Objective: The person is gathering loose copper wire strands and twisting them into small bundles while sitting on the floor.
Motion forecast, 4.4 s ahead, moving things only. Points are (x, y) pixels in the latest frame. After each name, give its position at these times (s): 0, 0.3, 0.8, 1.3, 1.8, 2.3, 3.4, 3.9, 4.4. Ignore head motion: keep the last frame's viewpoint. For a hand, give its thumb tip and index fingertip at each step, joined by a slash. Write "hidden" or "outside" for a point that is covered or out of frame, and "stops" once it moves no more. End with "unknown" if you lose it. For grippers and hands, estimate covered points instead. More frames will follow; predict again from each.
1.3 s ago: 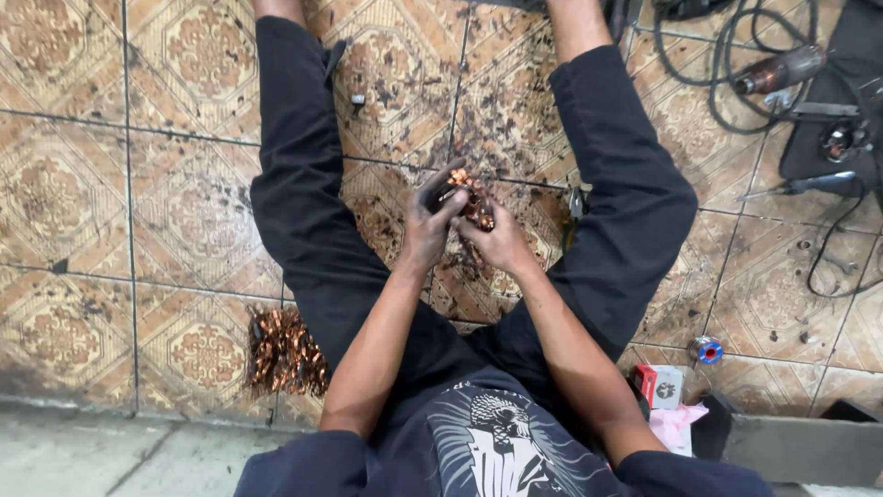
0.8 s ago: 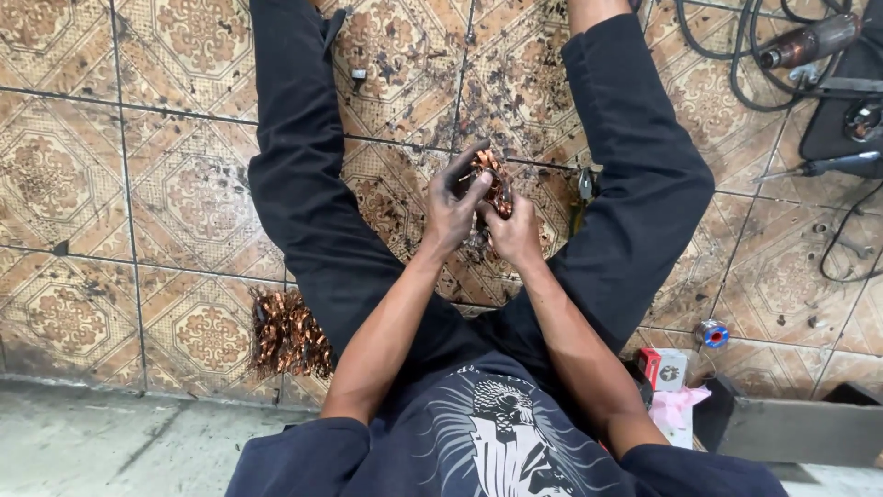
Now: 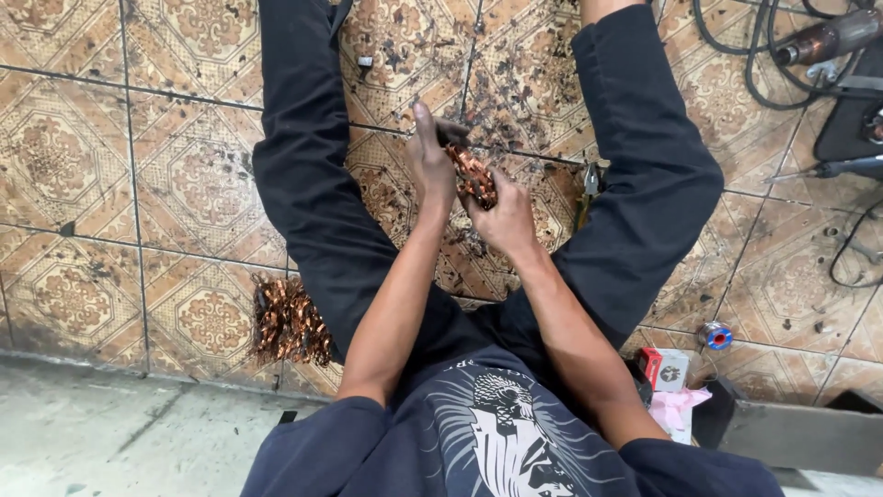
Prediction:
small bundle of copper wire strands: (472, 177) (473, 181) (468, 191) (501, 165) (496, 184) (491, 193) (485, 205) (485, 199) (477, 193)
left hand: (416, 112)/(469, 131) (406, 121)/(466, 143) (394, 135)/(450, 151) (497, 135)/(496, 111) (491, 172)/(481, 136) (484, 185)/(481, 148) (486, 167)/(488, 140) (498, 176)/(489, 141) (488, 167)/(488, 142)
right hand: (467, 200)/(473, 185) (469, 208)/(471, 196) (458, 221)/(468, 206) (474, 181)/(482, 178) (470, 204)/(472, 206) (470, 211)/(473, 216) (494, 180)/(477, 193) (498, 184)/(477, 187) (490, 184)/(472, 179)

